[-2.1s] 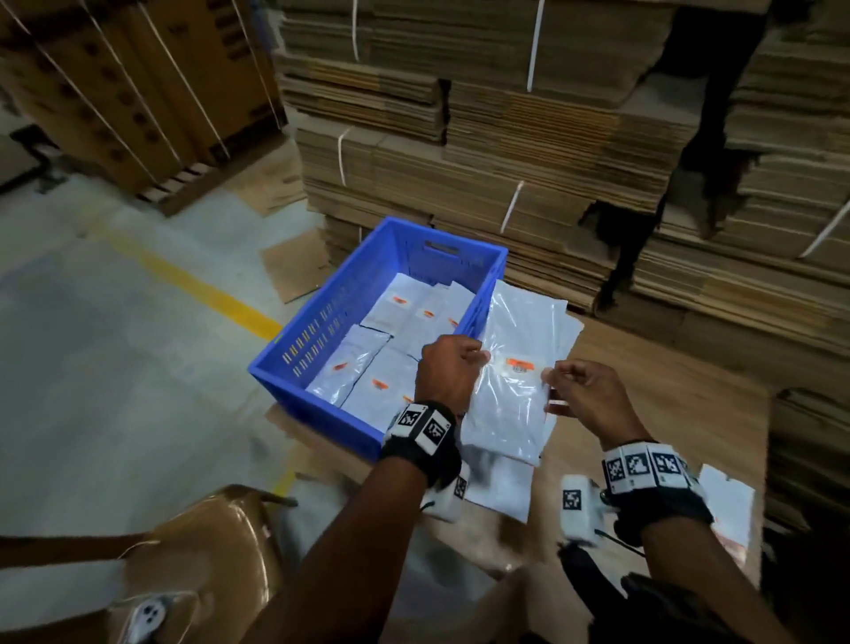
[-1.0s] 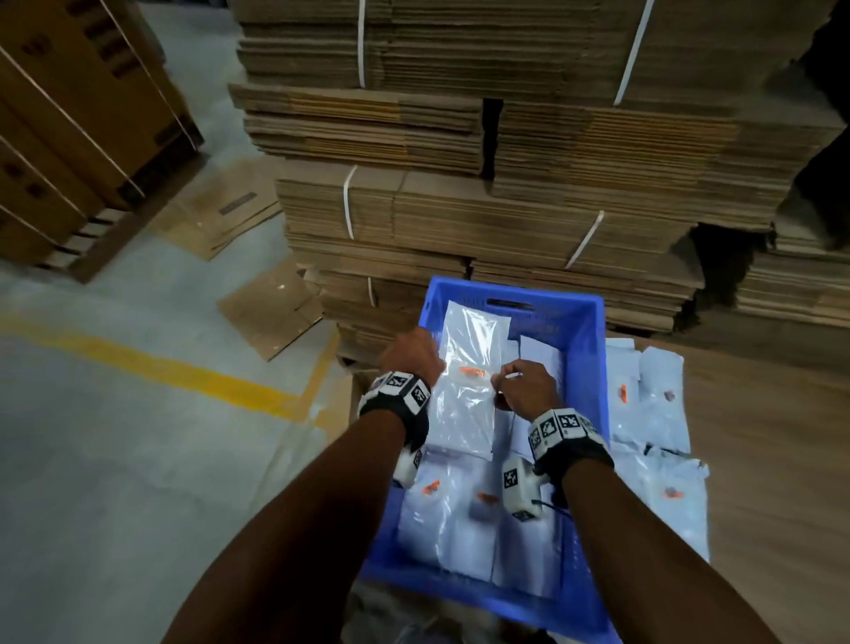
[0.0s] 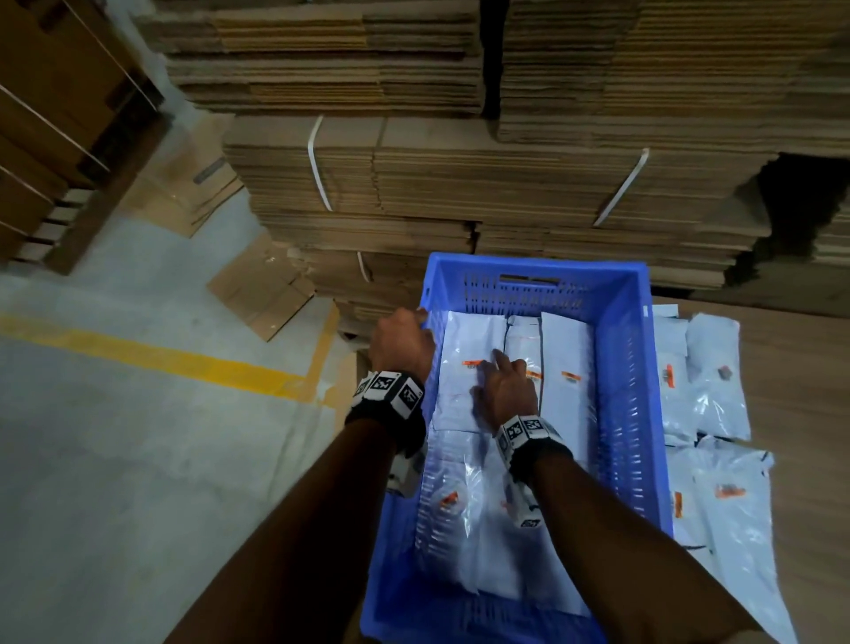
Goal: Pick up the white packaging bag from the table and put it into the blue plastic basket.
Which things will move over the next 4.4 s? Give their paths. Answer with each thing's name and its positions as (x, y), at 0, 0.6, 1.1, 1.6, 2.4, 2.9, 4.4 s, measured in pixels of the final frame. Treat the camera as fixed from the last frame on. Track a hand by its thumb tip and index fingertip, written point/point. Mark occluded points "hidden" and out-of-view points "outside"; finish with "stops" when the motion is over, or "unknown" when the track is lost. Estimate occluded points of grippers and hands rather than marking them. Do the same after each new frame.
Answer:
white packaging bag with black band: (683, 507) (683, 507) (683, 507) (673, 520) outside outside outside
crumpled orange barcode label: (679, 505) (679, 505) (679, 505) (679, 505) outside outside outside
left hand: (427, 328)/(426, 310) (428, 331)/(422, 316) (629, 437)/(612, 419) (710, 549)/(705, 488) outside/(823, 507) outside outside
right hand: (477, 390)/(483, 367) (491, 374)/(488, 365) (724, 422)/(714, 408) (686, 516)/(692, 517) outside outside outside

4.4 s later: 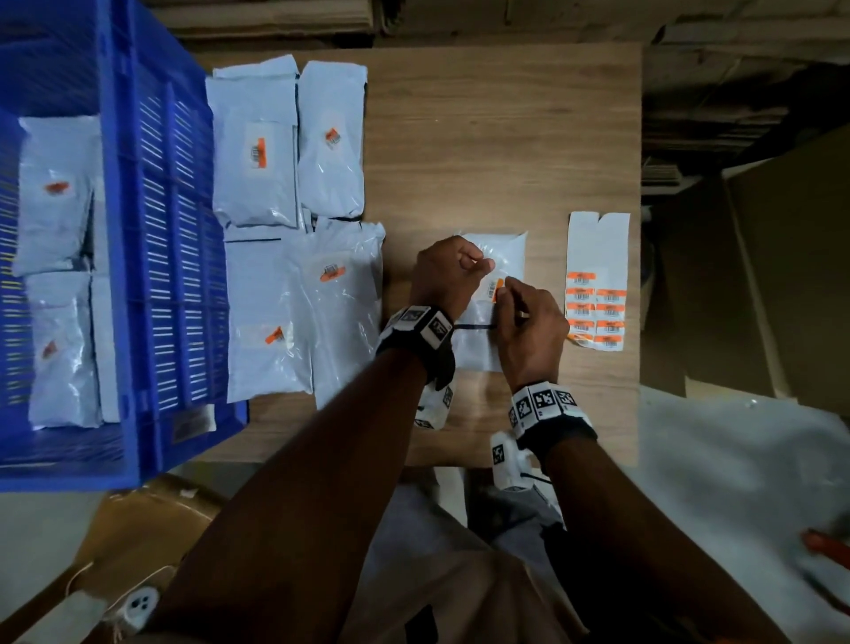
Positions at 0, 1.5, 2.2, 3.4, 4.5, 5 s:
crumpled orange barcode label: (495, 288) (509, 296) (512, 292) (546, 287) (650, 252) (644, 252)
left hand: (490, 261)/(478, 260) (482, 266)/(481, 267) (480, 308)/(476, 274) (508, 302)/(483, 247) (599, 231)/(582, 202) (600, 233)/(585, 201)
right hand: (510, 289)/(507, 281) (526, 301)/(522, 307) (526, 307)/(519, 300) (565, 300)/(560, 290) (719, 233)/(713, 229) (708, 231)/(702, 233)

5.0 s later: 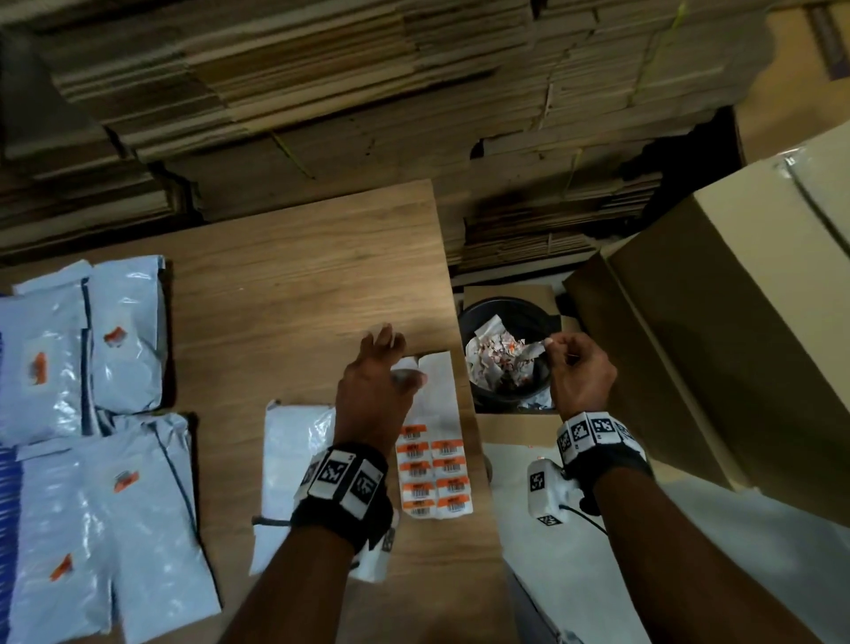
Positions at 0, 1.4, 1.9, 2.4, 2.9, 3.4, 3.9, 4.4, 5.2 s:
flat orange barcode label: (413, 433) (413, 433) (413, 433) (415, 430) (411, 430) (408, 433) (407, 430) (407, 429) (400, 449)
left hand: (422, 377)/(405, 343) (418, 375)/(401, 334) (392, 387)/(381, 369) (393, 406)/(379, 397) (396, 401)/(399, 419) (392, 409)/(397, 423) (390, 404)/(393, 425) (400, 390)/(397, 405) (405, 392)/(399, 395)
right hand: (556, 342)/(554, 344) (431, 434)/(425, 419) (427, 439)/(432, 415) (426, 438)/(432, 418) (424, 439)/(430, 414) (420, 437)/(428, 415) (423, 431)/(428, 428) (427, 428)/(427, 435) (412, 451)/(412, 455)

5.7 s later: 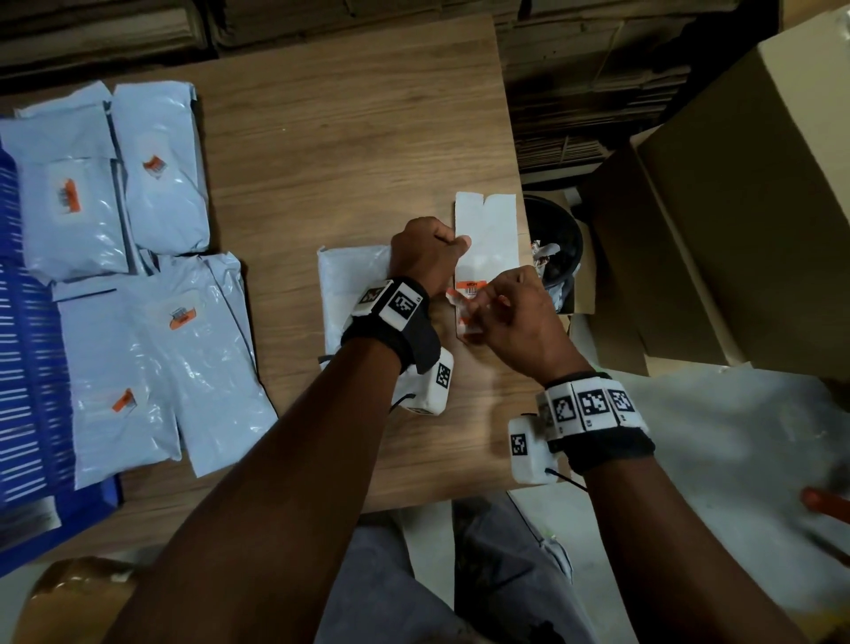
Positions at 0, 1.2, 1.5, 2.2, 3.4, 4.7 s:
flat orange barcode label: (457, 299) (364, 321) (350, 333) (361, 312) stops
left hand: (467, 233)/(459, 242) (346, 322)/(348, 322) (332, 332)/(338, 334) (345, 308)/(346, 322) (349, 304)/(335, 315) (343, 315)/(327, 309)
right hand: (475, 309)/(475, 311) (384, 319)/(382, 315) (374, 331)/(364, 331) (385, 310)/(381, 306) (380, 302)/(392, 313) (383, 300)/(395, 323)

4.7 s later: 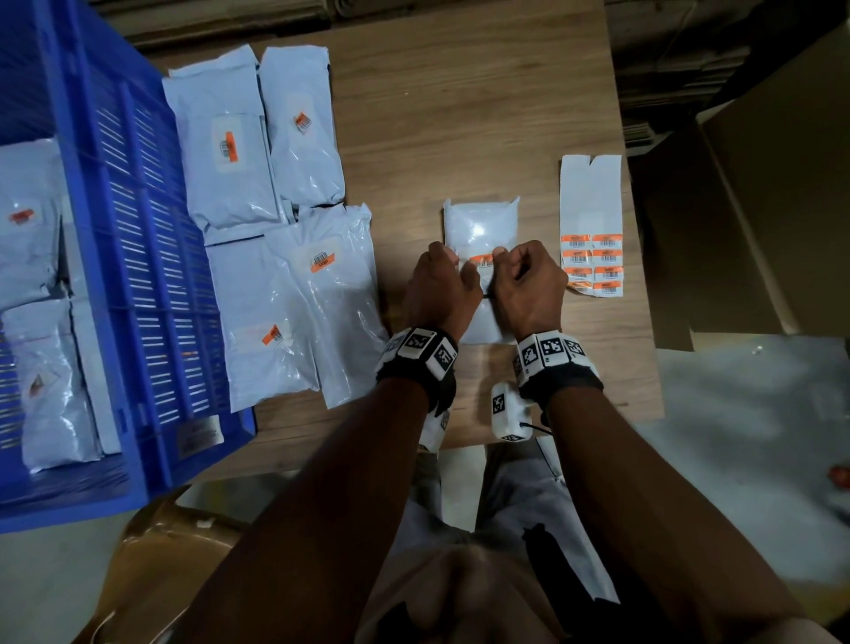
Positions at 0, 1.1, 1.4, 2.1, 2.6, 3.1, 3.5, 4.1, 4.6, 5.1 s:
white packaging bag with black band: (482, 271) (482, 271) (482, 271) (482, 277) (487, 267) (398, 160) (135, 146) outside outside (41, 240)
flat orange barcode label: (482, 263) (484, 261) (484, 261) (484, 265) (490, 249) (395, 125) (129, 114) outside outside (32, 216)
left hand: (470, 260)/(451, 257) (461, 250)/(454, 260) (465, 248)/(453, 259) (474, 266)/(455, 278) (466, 263)/(445, 266) (340, 154)/(309, 167) outside/(5, 145) outside outside outside
right hand: (504, 249)/(512, 270) (509, 257)/(513, 265) (508, 251)/(513, 269) (521, 265)/(521, 264) (527, 250)/(530, 241) (487, 109)/(479, 87) (265, 123)/(258, 98) outside (40, 278)/(43, 290) (68, 197)/(85, 195)

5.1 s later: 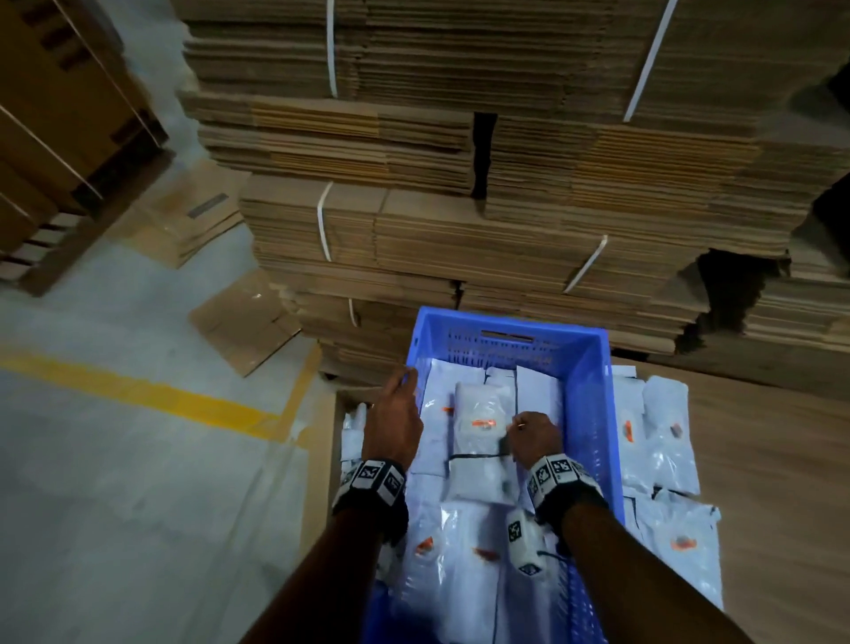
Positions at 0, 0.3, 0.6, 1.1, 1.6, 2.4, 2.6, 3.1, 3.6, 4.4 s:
white packaging bag with black band: (482, 442) (454, 408) stops
long white packaging bag: (685, 552) (685, 552) (685, 552) (685, 552) (685, 552) (697, 596) (684, 590) (671, 588) (694, 589) (824, 625)
flat orange barcode label: (483, 425) (459, 391) (450, 391) stops
left hand: (407, 404)/(415, 375) (406, 404)/(413, 373) (408, 400)/(414, 376) (404, 400)/(408, 375) (454, 418)/(465, 407) (728, 580)/(725, 577) (713, 590)/(696, 594) (667, 563)/(645, 538) (684, 556)/(669, 552) (807, 579)/(802, 607)
right hand: (515, 425)/(513, 422) (491, 400)/(487, 402) (468, 416)/(471, 397) (483, 422)/(476, 420) (610, 477)/(603, 473) (764, 577)/(751, 572) (751, 580)/(739, 575) (720, 570)/(720, 566) (751, 582)/(751, 587) outside

